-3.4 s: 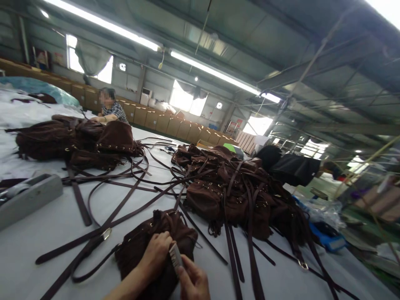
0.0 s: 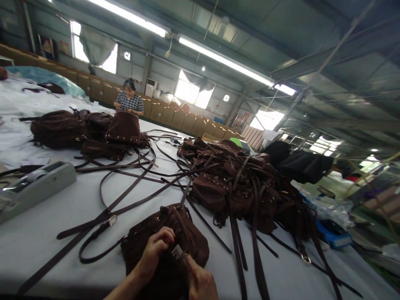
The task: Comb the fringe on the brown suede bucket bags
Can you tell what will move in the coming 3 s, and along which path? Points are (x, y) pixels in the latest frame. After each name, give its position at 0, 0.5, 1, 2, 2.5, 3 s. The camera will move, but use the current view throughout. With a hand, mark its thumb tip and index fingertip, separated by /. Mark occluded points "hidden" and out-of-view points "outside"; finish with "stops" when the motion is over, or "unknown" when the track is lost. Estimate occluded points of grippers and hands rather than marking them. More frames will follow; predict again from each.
brown suede fringed bucket bag: (164, 248) (166, 253) (175, 251) (178, 262) (180, 259) (179, 264)
small pale wide-tooth comb: (179, 254) (199, 261) (222, 269) (197, 295) (198, 272) (200, 251)
left hand: (168, 244)/(171, 248) (199, 261)/(205, 258) (207, 299)/(211, 275) (193, 235)/(195, 225) (192, 230)/(194, 220) (192, 227)/(197, 222)

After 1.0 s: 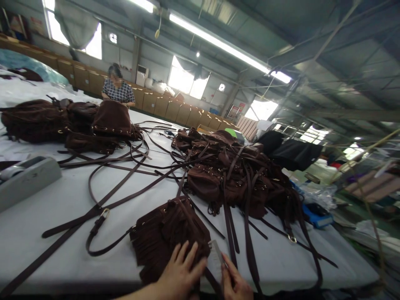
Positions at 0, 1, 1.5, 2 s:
brown suede fringed bucket bag: (170, 240) (174, 249) (176, 246) (174, 252)
small pale wide-tooth comb: (216, 253) (192, 278) (193, 257) (194, 238)
left hand: (201, 282)/(205, 259) (188, 224)/(190, 214) (187, 219)/(189, 209) (186, 216)/(192, 211)
right hand: (221, 257)/(218, 247) (203, 291)/(193, 273) unknown

